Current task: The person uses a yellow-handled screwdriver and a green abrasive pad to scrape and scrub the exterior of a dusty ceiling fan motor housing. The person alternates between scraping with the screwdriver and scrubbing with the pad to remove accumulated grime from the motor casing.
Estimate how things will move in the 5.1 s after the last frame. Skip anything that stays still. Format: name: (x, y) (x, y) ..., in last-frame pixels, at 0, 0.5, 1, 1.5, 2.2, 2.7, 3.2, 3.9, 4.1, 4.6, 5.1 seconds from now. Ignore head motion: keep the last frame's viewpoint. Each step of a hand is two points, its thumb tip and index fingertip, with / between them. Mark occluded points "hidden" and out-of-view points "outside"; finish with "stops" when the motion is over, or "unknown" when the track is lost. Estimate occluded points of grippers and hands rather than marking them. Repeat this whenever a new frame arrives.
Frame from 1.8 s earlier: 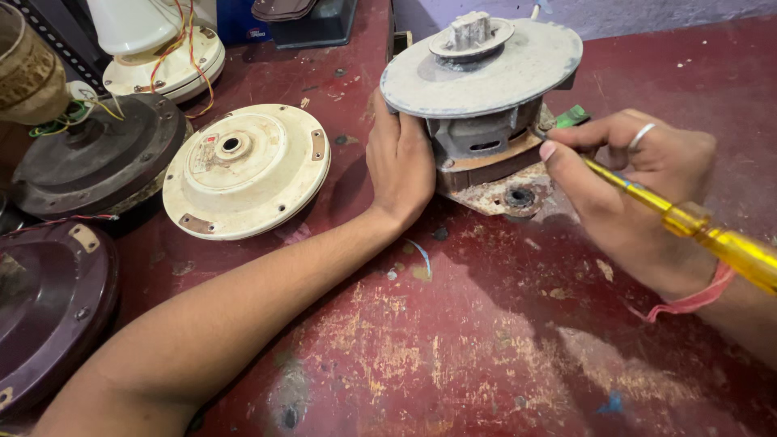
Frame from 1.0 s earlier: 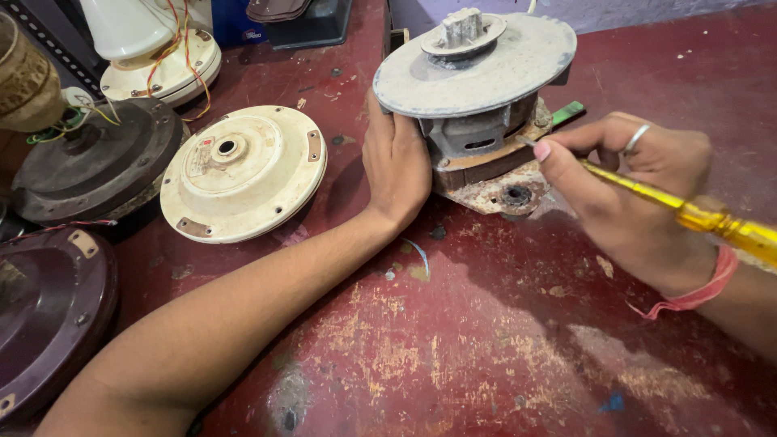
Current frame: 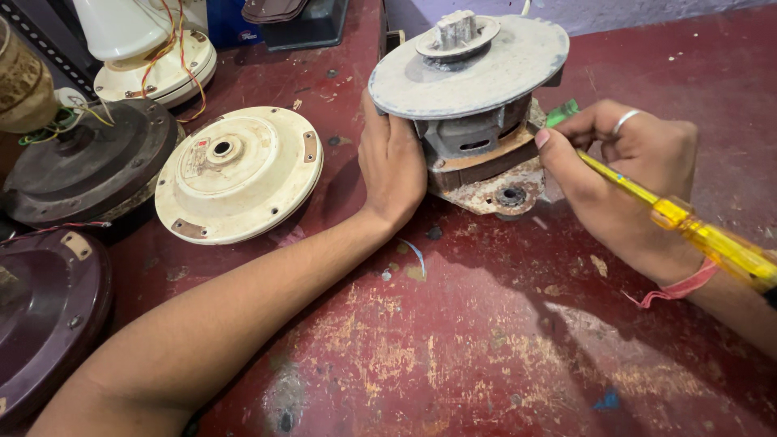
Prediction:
yellow-handled screwdriver: (671, 214) (682, 207) (675, 237) (706, 208) (702, 213) (707, 197) (704, 198) (724, 173) (739, 152) (716, 190) (697, 217)
right hand: (547, 124)/(554, 129) (553, 131)/(557, 138) (538, 149)/(547, 154) (556, 133)/(557, 146) (548, 146)/(551, 147) (556, 145)/(559, 142) (562, 137)/(561, 138) (558, 143)/(557, 149) (573, 126)/(570, 137) (552, 135)/(551, 148) (542, 156)/(544, 156)

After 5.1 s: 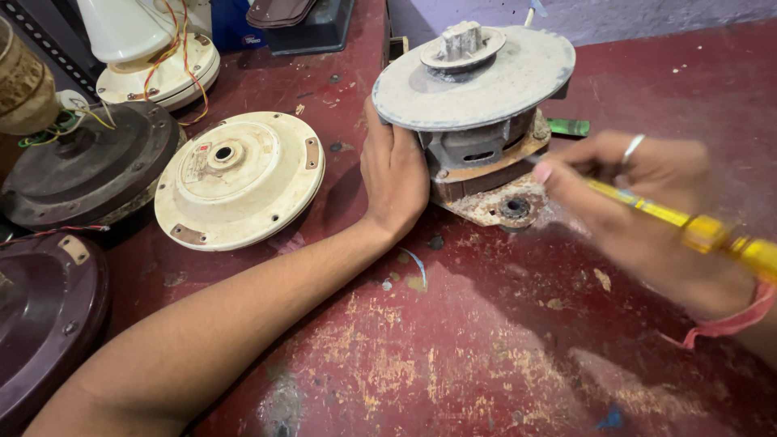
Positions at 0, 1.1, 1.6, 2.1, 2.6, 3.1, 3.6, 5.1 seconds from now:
yellow-handled screwdriver: (705, 233) (728, 238) (748, 218) (702, 225) (725, 176) (728, 179) (700, 172) (712, 174)
left hand: (396, 103)/(393, 85) (394, 102)/(394, 81) (396, 106)/(394, 83) (393, 103)/(394, 85) (399, 99)/(414, 83) (402, 100)/(416, 84) (400, 97)/(413, 87) (400, 100)/(415, 92)
right hand: (547, 166)/(550, 167) (568, 171)/(573, 159) (597, 146)/(603, 140) (561, 151)/(568, 141) (573, 142)/(577, 143) (574, 140)/(579, 145) (570, 124)/(571, 129) (571, 136)/(573, 141)

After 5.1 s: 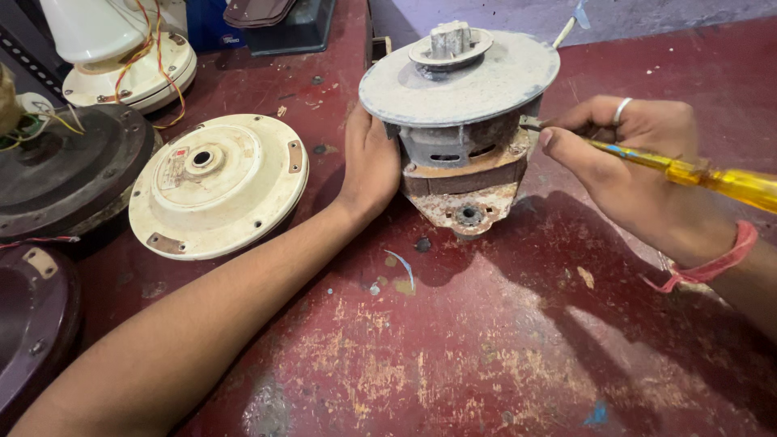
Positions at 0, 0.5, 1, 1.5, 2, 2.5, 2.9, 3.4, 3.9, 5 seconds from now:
yellow-handled screwdriver: (687, 171) (726, 177) (730, 174) (724, 182) (701, 206) (697, 207) (718, 184) (699, 215) (710, 230) (690, 217)
left hand: (385, 101)/(400, 93) (385, 103)/(399, 84) (384, 103)/(399, 92) (382, 103)/(397, 87) (384, 102)/(399, 90) (384, 104)/(397, 86) (382, 103)/(395, 83) (383, 102)/(394, 83) stops
right hand: (554, 136)/(555, 141) (555, 137)/(555, 145) (573, 139)/(567, 147) (554, 149)/(555, 154) (551, 157)/(551, 155) (538, 158)/(533, 163) (541, 160)/(534, 167) (534, 165)/(533, 162) (564, 146)/(571, 148) (541, 147)/(546, 150)

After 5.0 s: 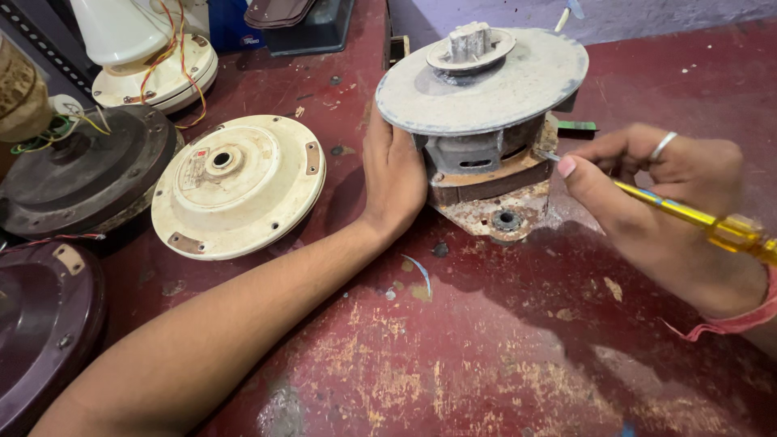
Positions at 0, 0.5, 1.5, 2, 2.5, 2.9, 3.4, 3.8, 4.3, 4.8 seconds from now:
yellow-handled screwdriver: (736, 233) (732, 231) (730, 238) (716, 247) (720, 237) (727, 234) (727, 237) (723, 242) (719, 245) (708, 259)

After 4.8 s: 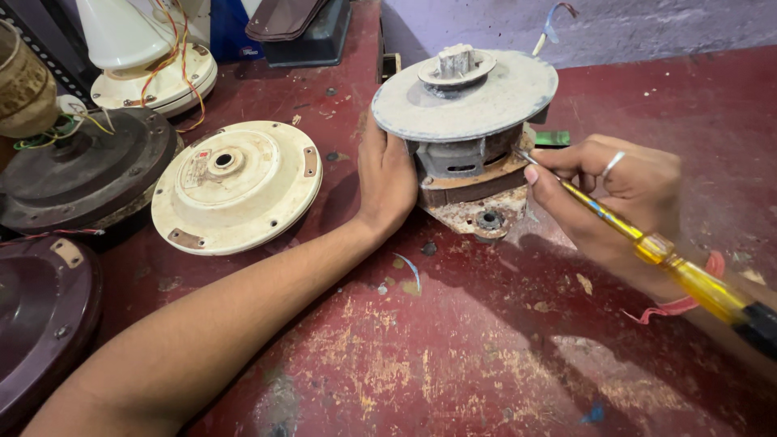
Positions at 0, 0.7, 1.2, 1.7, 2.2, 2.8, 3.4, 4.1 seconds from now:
dusty grey motor with disc top: (466, 138) (468, 138) (468, 138) (467, 135) (466, 139) (478, 119) stops
left hand: (398, 114)/(400, 91) (399, 113)/(401, 89) (399, 112)/(402, 89) (399, 103)/(400, 81) (400, 106)/(401, 86) (421, 131)/(408, 49) (432, 122)/(449, 86) (432, 125)/(448, 88)

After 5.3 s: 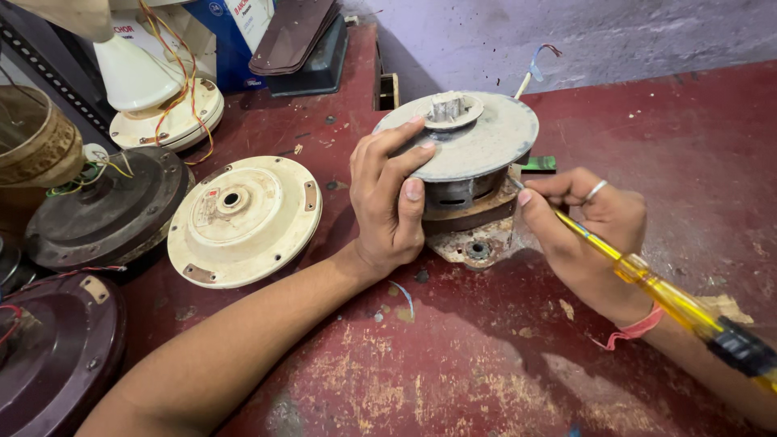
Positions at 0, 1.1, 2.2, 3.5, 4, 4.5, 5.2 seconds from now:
yellow-handled screwdriver: (631, 268) (610, 293) (594, 304) (622, 290) (603, 303) (625, 272) (628, 285)
right hand: (526, 192)/(523, 188) (514, 204)/(515, 209) (499, 216)/(509, 214) (519, 195)/(527, 194) (507, 210)/(517, 213) (525, 184)/(525, 191) (517, 198)/(522, 209)

